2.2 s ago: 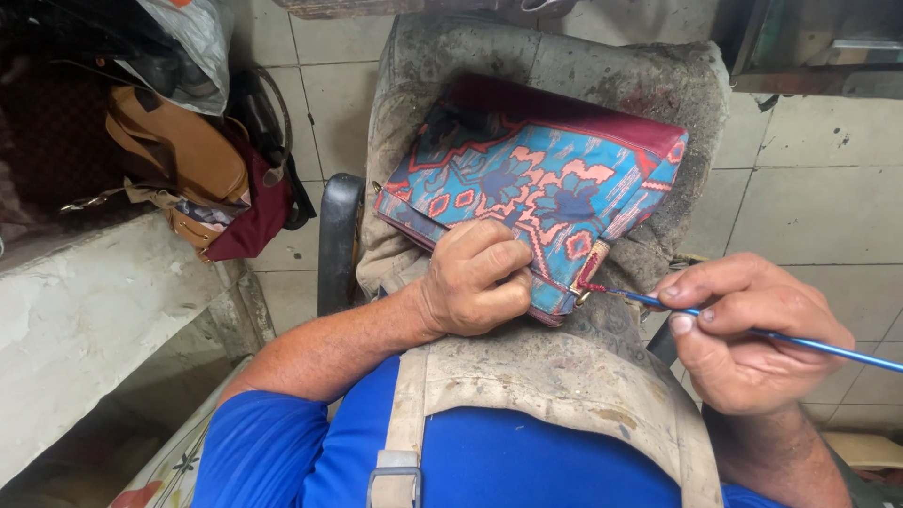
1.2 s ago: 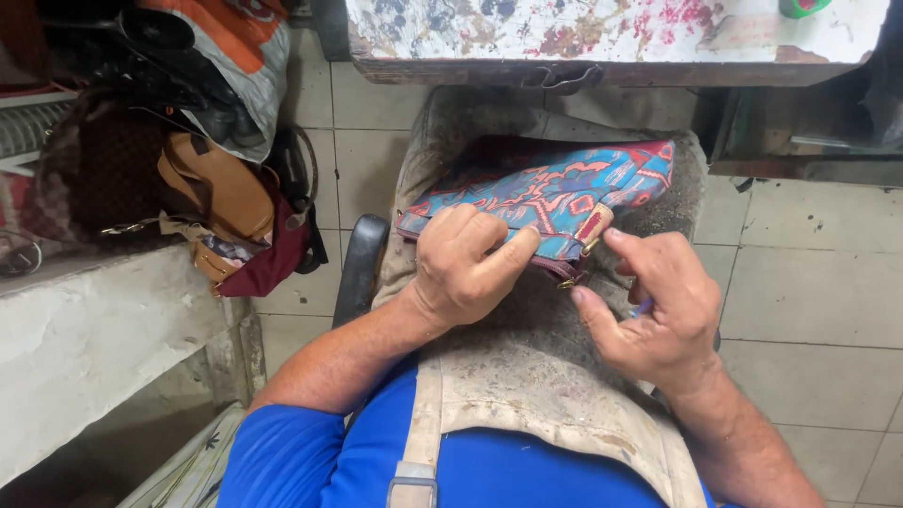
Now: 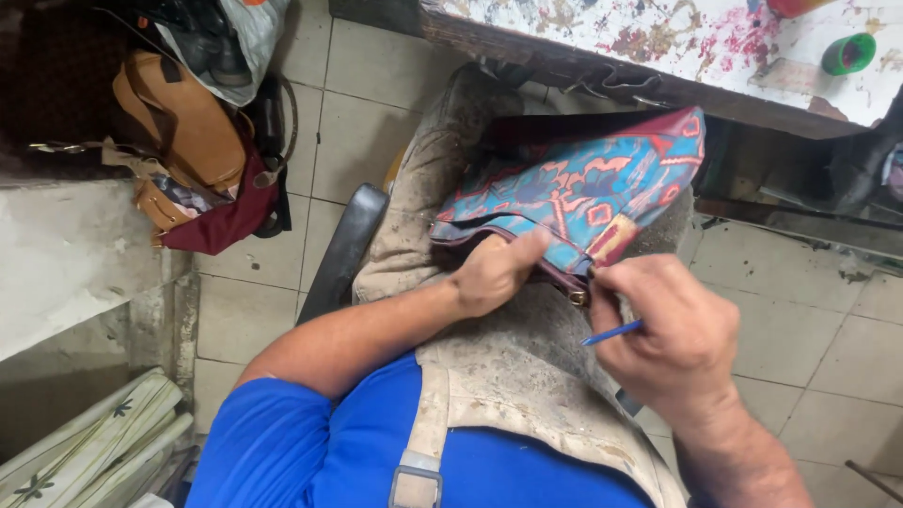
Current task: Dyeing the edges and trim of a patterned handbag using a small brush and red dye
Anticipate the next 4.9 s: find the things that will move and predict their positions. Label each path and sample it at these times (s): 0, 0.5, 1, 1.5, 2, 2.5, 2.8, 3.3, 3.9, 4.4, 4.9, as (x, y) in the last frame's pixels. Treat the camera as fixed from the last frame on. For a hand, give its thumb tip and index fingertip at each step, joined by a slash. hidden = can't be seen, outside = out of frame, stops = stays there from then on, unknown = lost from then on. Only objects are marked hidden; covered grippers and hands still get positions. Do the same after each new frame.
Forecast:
blue patterned handbag with burgundy trim: (571, 190) (603, 188) (612, 193) (630, 189) (643, 188) (651, 184) (650, 188) (621, 182) (586, 175) (578, 169) (580, 165)
small blue paintbrush: (628, 329) (787, 386) (738, 341) (748, 342) (756, 349) (756, 339) (758, 331) (764, 338) (754, 320) (728, 309) (735, 303)
left hand: (545, 236)/(526, 253) (576, 251)/(582, 233) (570, 280)/(590, 224) (574, 284)/(594, 221) (584, 284)/(604, 204) (586, 285)/(609, 202) (583, 288)/(604, 211) (586, 287)/(601, 230) (578, 285)/(588, 245) (569, 276)/(581, 238) (567, 272)/(577, 225)
right hand: (606, 273)/(598, 274) (863, 447)/(759, 346) (653, 305)/(675, 319) (661, 302)/(678, 318) (669, 308)/(687, 324) (672, 312)/(689, 325) (678, 308)/(697, 320) (665, 288)/(691, 307) (667, 266)/(684, 283) (651, 266)/(665, 279) (644, 267)/(661, 279)

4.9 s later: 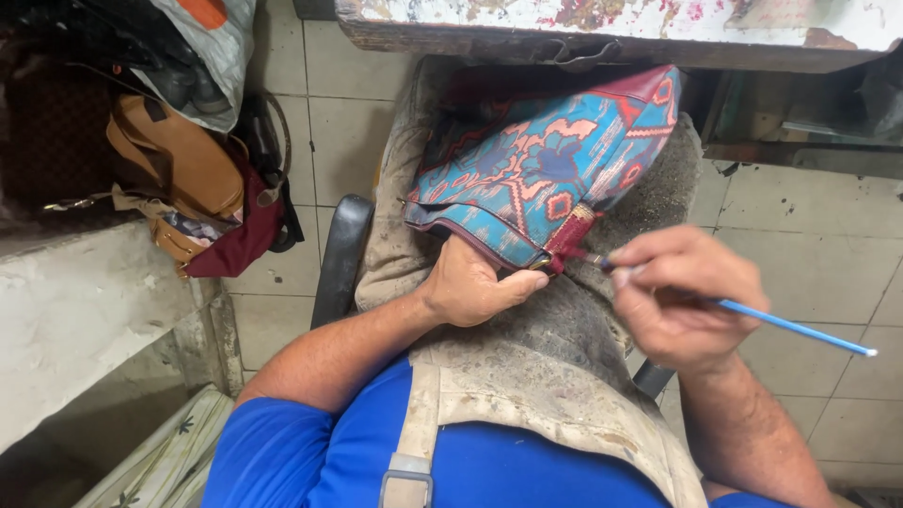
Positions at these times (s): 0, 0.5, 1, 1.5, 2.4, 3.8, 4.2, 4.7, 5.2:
blue patterned handbag with burgundy trim: (542, 158) (544, 159) (543, 157) (546, 160) (544, 162) (551, 161) (557, 176) (470, 242) outside
small blue paintbrush: (717, 302) (720, 307) (699, 307) (718, 300) (721, 304) (737, 284) outside outside outside
left hand: (543, 275)/(549, 222) (545, 276)/(553, 226) (545, 274)/(554, 236) (545, 275)/(554, 237) (541, 274)/(547, 209) (534, 269)/(543, 196) (547, 273)/(565, 188) (405, 365)/(458, 350) (418, 208)/(405, 120)
right hand: (615, 269)/(634, 281) (612, 266)/(630, 283) (603, 266)/(619, 284) (611, 269)/(625, 287) (615, 264)/(634, 278) (626, 261)/(637, 277) outside outside outside

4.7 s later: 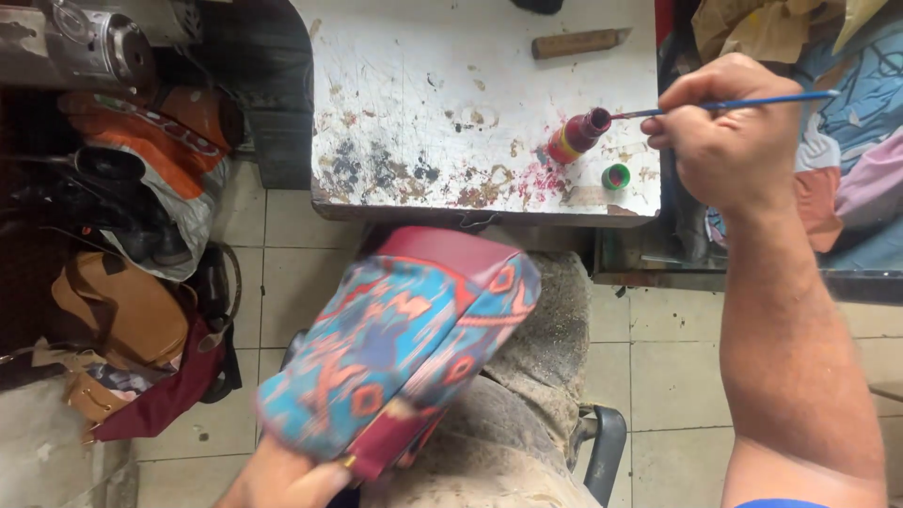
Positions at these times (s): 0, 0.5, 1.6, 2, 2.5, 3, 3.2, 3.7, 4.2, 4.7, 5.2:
blue patterned handbag with burgundy trim: (402, 346) (323, 186) (356, 174) (360, 183) stops
small blue paintbrush: (720, 106) (705, 82) (578, 268) (553, 268) (548, 268) (546, 273) (551, 262) (548, 276) (539, 289) (544, 279) (551, 280)
left hand: (355, 443)/(398, 433) (365, 327)/(356, 268) (420, 257)/(424, 234) (424, 265)/(423, 237) (425, 266)/(432, 238) (424, 267)/(432, 240) (423, 267)/(430, 239) (423, 268)/(431, 241) (422, 267)/(430, 241) (420, 268)/(423, 247) (417, 273)/(418, 252)
right hand: (678, 112)/(659, 110) (667, 96)/(659, 89) (530, 271)/(548, 266) (504, 267)/(523, 265) (499, 264)/(518, 268) (496, 268)/(513, 272) (504, 252)/(522, 258) (496, 268)/(512, 272) (485, 283)/(501, 292) (495, 262)/(512, 269) (499, 260)/(515, 269)

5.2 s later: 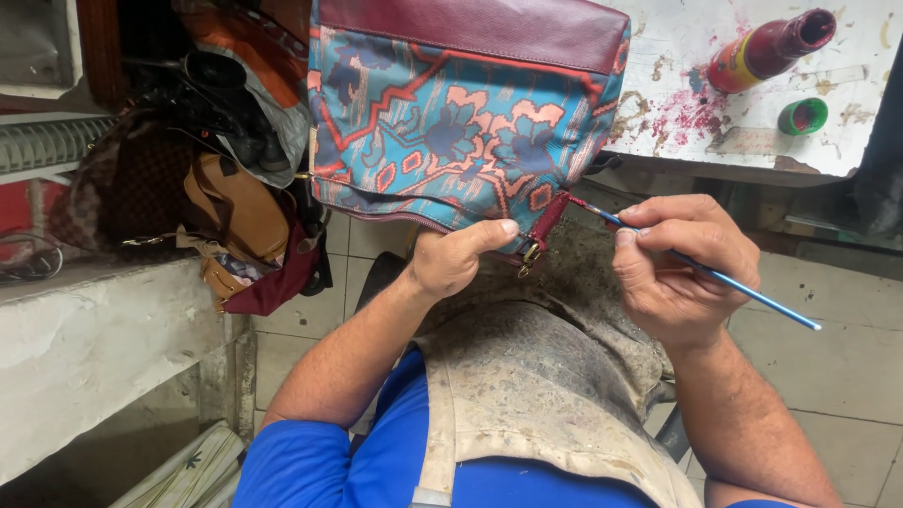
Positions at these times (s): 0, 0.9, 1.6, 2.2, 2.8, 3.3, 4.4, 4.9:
small blue paintbrush: (691, 262) (691, 267) (682, 264) (683, 247) (708, 259) (700, 267) (652, 289) (646, 296)
right hand: (623, 225)/(644, 241) (623, 233)/(640, 252) (617, 231)/(633, 248) (606, 232)/(626, 245) (636, 226)/(656, 241) (629, 235)/(647, 250) (580, 257)/(599, 273) (576, 265)/(596, 280)

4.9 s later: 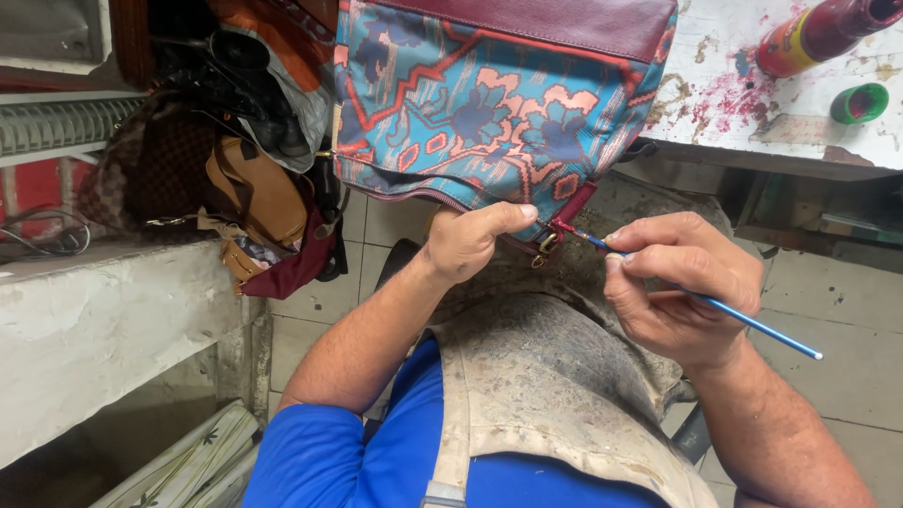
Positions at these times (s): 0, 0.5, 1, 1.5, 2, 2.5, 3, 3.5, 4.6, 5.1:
small blue paintbrush: (683, 286) (687, 292) (669, 290) (673, 292) (703, 271) (689, 286) (681, 293) (679, 291) (712, 265) (712, 266)
right hand: (608, 253)/(629, 268) (606, 252)/(622, 272) (600, 249)/(614, 271) (603, 250)/(620, 270) (625, 240)/(639, 255) (617, 256)/(637, 279) (613, 262)/(631, 283) (608, 259)/(626, 280) (643, 226)/(660, 252) (635, 233)/(653, 255)

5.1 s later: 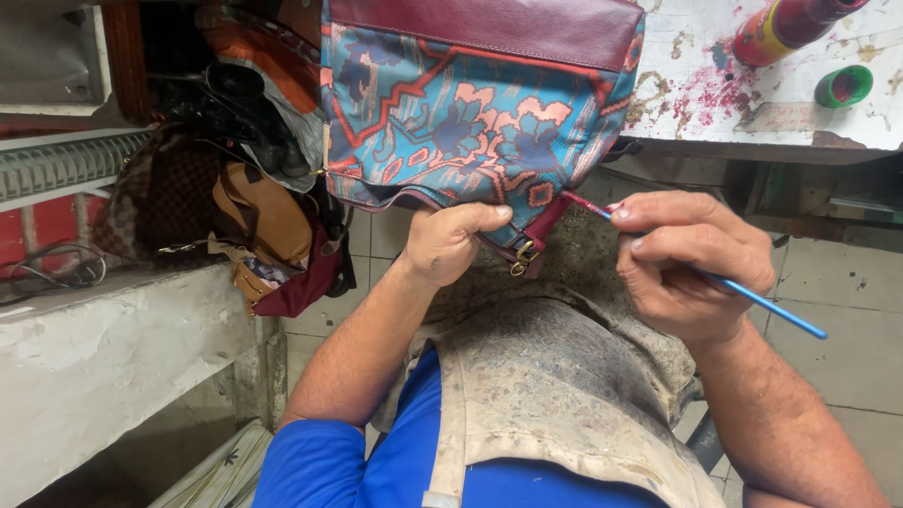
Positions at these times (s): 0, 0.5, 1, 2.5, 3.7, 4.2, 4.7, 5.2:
small blue paintbrush: (691, 264) (686, 266) (682, 268) (652, 283) (699, 288) (680, 297) (681, 286) (697, 282)
left hand: (507, 220)/(511, 204) (507, 212)/(517, 190) (500, 223)/(507, 212) (515, 224)/(518, 212) (465, 207)/(490, 155) (468, 206)/(495, 161) (468, 205)/(498, 165) (479, 204)/(502, 180)
right hand: (614, 236)/(633, 257) (610, 243)/(626, 260) (616, 233)/(630, 256) (588, 254)/(598, 281) (615, 251)/(630, 275) (601, 264)/(618, 282) (588, 271)/(607, 287) (608, 250)/(630, 268)

